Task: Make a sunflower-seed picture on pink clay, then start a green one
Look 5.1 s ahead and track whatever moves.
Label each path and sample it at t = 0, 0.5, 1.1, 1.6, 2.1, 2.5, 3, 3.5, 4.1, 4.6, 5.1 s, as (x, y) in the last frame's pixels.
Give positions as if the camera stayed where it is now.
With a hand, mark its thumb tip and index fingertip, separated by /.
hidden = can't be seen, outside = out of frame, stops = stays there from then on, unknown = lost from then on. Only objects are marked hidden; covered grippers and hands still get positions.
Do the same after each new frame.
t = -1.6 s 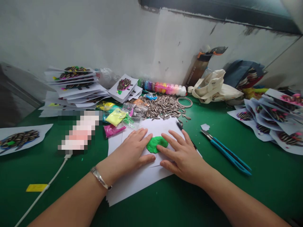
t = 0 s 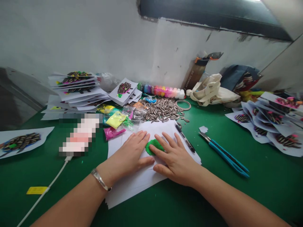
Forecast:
right hand: (155, 167)/(150, 148) (151, 165)/(147, 146) (150, 162)/(147, 143) (153, 157)/(150, 142) (156, 153)/(154, 139) (156, 154)/(154, 140) (162, 179)/(153, 153) (160, 180)/(151, 155) (161, 181)/(152, 154) (165, 178)/(156, 155) (165, 169)/(159, 148)

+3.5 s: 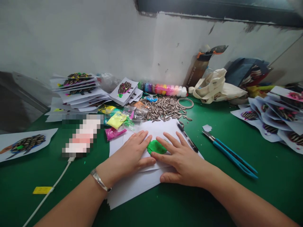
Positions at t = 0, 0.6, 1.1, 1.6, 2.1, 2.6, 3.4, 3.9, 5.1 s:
left hand: (155, 160)/(154, 138) (154, 161)/(153, 138) (154, 160)/(152, 137) (154, 160)/(153, 136) (153, 159)/(152, 136) (150, 158)/(151, 136) (148, 157)/(151, 138) (148, 156)/(150, 137) (149, 160)/(150, 138)
right hand: (161, 181)/(152, 155) (163, 182)/(153, 155) (166, 178)/(158, 155) (166, 170)/(160, 147) (161, 162)/(159, 140) (159, 159)/(158, 139) (166, 120)/(164, 121) unknown

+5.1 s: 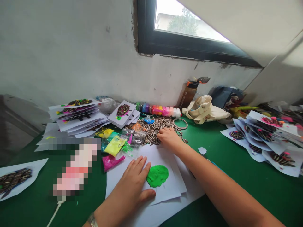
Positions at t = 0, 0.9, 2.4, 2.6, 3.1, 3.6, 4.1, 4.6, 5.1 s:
striped sunflower seed: hidden hidden (167, 166) (167, 165) (169, 169) (166, 163) (161, 165) (156, 165) (154, 165)
right hand: (160, 139)/(160, 140) (152, 131)/(152, 134) (171, 166)/(167, 169) (171, 166)/(167, 169) (174, 170)/(170, 173) (170, 164)/(167, 168) (164, 162)/(162, 168) (159, 161)/(158, 167) (155, 163)/(155, 168)

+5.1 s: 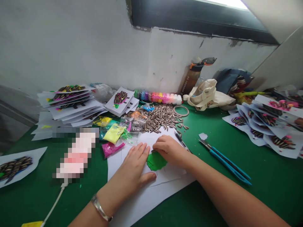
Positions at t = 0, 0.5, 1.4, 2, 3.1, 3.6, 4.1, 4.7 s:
striped sunflower seed: (153, 151) (151, 152) hidden hidden (161, 152) (165, 154) (171, 158) (169, 165)
right hand: (155, 148)/(154, 153) (153, 149)/(153, 154) (150, 151)/(151, 157) (151, 154)/(150, 158) (165, 150)/(164, 155) (169, 151)/(168, 157) (175, 157)/(171, 161) (176, 164)/(169, 167)

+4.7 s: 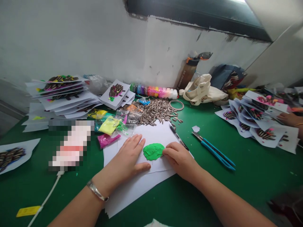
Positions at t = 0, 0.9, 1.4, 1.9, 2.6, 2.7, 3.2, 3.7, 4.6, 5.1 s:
striped sunflower seed: (162, 154) (166, 152) (164, 151) (160, 159) (156, 159) (156, 159) (154, 160) (151, 162) (147, 159) (156, 164)
right hand: (168, 154)/(162, 157) (170, 149)/(165, 152) (168, 148)/(164, 153) (166, 155)/(162, 160) (162, 157)/(159, 163) (162, 158)/(159, 163) (158, 160)/(156, 166) (155, 160)/(155, 168) (152, 158)/(151, 166) (162, 163)/(157, 167)

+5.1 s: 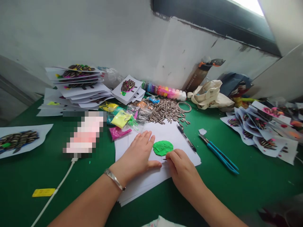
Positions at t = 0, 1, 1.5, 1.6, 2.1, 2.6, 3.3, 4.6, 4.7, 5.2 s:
striped sunflower seed: (165, 160) (163, 155) (161, 148) (168, 140) (170, 131) stops
left hand: (161, 164)/(156, 138) (159, 164)/(154, 138) (159, 163)/(155, 138) (160, 163)/(155, 137) (157, 158)/(154, 137) (157, 158)/(155, 137) (159, 159)/(154, 137) (156, 159)/(155, 137) (156, 159)/(155, 137) (159, 160)/(154, 137)
right hand: (171, 159)/(166, 162) (168, 156)/(165, 162) (167, 147)/(163, 151) (172, 141)/(168, 143) (177, 140)/(171, 133) (168, 166)/(164, 153) (162, 171)/(157, 155) (158, 164)/(154, 147) (157, 164)/(154, 146) (157, 161)/(153, 144)

